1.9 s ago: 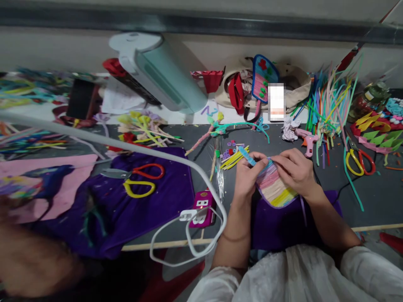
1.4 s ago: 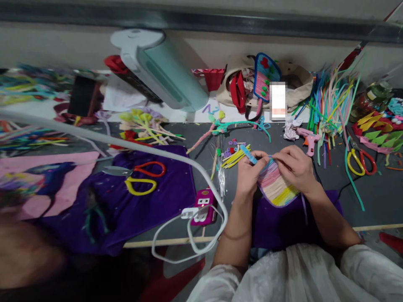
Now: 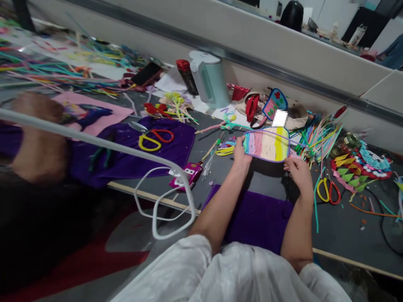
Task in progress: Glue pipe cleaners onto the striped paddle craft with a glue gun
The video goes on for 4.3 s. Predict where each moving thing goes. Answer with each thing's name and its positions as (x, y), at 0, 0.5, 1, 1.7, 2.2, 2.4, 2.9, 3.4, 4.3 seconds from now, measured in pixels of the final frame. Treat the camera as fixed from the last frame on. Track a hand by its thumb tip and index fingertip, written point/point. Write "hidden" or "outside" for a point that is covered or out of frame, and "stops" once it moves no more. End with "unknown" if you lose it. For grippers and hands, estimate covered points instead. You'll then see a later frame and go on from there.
striped paddle craft with purple pipe cleaner trim: (267, 144) (273, 149) (278, 163) (275, 153) (249, 138) (248, 139) (272, 150) (264, 170) (254, 181)
bunch of short yellow pipe cleaners: (225, 150) (225, 150) (225, 150) (225, 150) (225, 150) (225, 150) (225, 150) (232, 143) (229, 149)
left hand: (246, 135)/(244, 138) (252, 143)/(248, 145) (256, 163)/(260, 165) (261, 169)/(271, 154) (252, 157)/(250, 142) (254, 160)/(249, 143) (240, 163)/(244, 164) (231, 149)/(231, 147) (249, 159)/(252, 160)
right hand: (284, 160)/(284, 167) (294, 149)/(294, 148) (299, 153)/(299, 151) (301, 146)/(306, 143) (269, 159)/(272, 159) (263, 165)/(268, 162) (305, 158)/(304, 157) (293, 140)/(291, 149) (267, 170)/(268, 173)

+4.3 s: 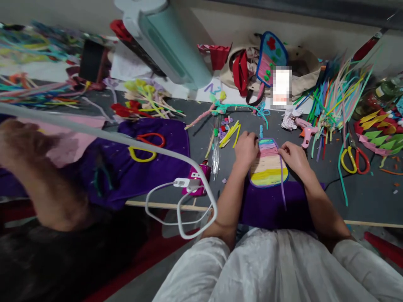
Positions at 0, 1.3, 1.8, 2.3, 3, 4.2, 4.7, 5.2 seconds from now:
striped paddle craft with purple pipe cleaner trim: (268, 165) (262, 151) stops
left hand: (257, 141)/(260, 140) (270, 143)/(267, 139) (271, 144)/(267, 136) (275, 147)/(268, 136) (278, 154)/(269, 136) (276, 154)/(271, 137) (279, 155)/(270, 139) (280, 155)/(273, 136)
right hand: (280, 150)/(281, 152) (272, 156)/(267, 148) (273, 156)/(268, 152) (278, 153)/(275, 156) (280, 165)/(279, 167) (279, 165)/(273, 152) (279, 164)/(272, 153) (281, 159)/(276, 151)

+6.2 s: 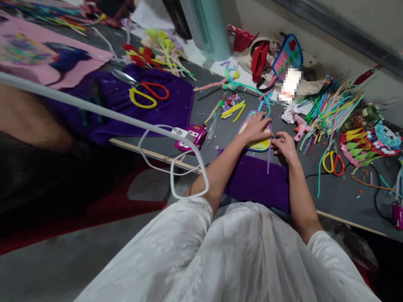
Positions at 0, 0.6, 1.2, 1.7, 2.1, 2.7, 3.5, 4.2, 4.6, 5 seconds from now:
pink glue gun: (301, 126) (301, 126) (299, 128) (301, 130) (312, 117) (285, 120) (283, 121) stops
left hand: (271, 136)/(271, 121) (270, 138)/(270, 121) (269, 140)/(270, 135) (268, 145)/(269, 135) (266, 145)/(268, 135) (266, 145)/(267, 134) stops
right hand: (271, 141)/(275, 135) (264, 151)/(267, 148) (300, 134)/(300, 136) (297, 135)/(297, 139) (305, 123)/(309, 126) (277, 127)/(278, 127) (273, 129)/(274, 133) stops

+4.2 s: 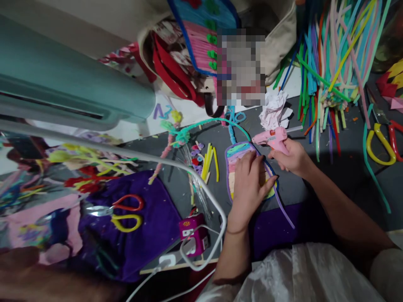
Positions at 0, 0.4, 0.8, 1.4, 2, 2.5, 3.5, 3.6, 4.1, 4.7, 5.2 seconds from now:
pink glue gun: (275, 138) (276, 137) (276, 137) (276, 137) (276, 138) (276, 138) (272, 136) (272, 136) (277, 135) (267, 147) (256, 128)
left hand: (277, 178)/(264, 156) (277, 177)/(265, 156) (277, 178)/(265, 156) (277, 178)/(265, 157) (277, 178)/(265, 157) (277, 178)/(265, 157) (277, 179)/(265, 157) (277, 179)/(265, 157) (277, 178)/(265, 157) (279, 173)/(268, 155) (281, 169)/(269, 150)
right hand: (269, 153)/(272, 155) (271, 153)/(273, 156) (272, 152)/(276, 156) (273, 152)/(275, 153) (270, 152)/(273, 152) (271, 152)/(274, 154) (267, 149)/(270, 151) (267, 149)/(270, 151) (273, 151)/(274, 154) (271, 140)/(276, 159) (263, 129)/(274, 137)

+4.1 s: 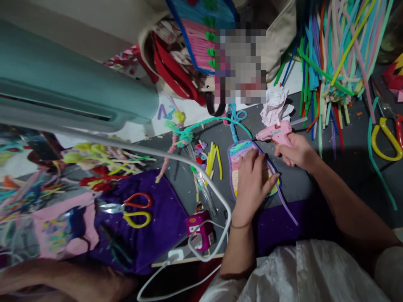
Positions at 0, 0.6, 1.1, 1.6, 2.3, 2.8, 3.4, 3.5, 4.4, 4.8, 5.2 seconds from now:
pink glue gun: (278, 133) (270, 142) (259, 123) (248, 121) stops
left hand: (280, 176)/(267, 154) (281, 171)/(270, 153) (283, 166)/(271, 148) (285, 164)/(269, 145) (279, 162)/(268, 146) stops
right hand: (274, 149)/(276, 151) (272, 138)/(277, 156) (264, 126)/(275, 134) (259, 130)/(267, 130) (259, 124)/(266, 129) (261, 126)/(266, 128) (260, 128)/(266, 130) (261, 130)/(266, 128) stops

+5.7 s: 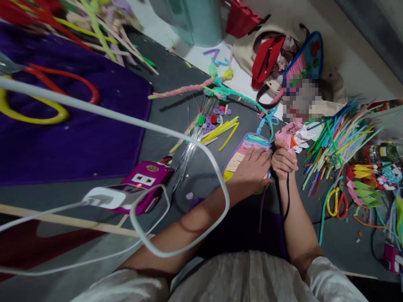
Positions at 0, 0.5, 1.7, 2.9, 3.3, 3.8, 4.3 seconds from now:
right hand: (289, 148)/(290, 148) (291, 148)/(289, 148) (288, 148)/(289, 150) (290, 150)/(289, 151) (287, 144)/(285, 151) (282, 143)/(282, 151) (287, 141)/(284, 151)

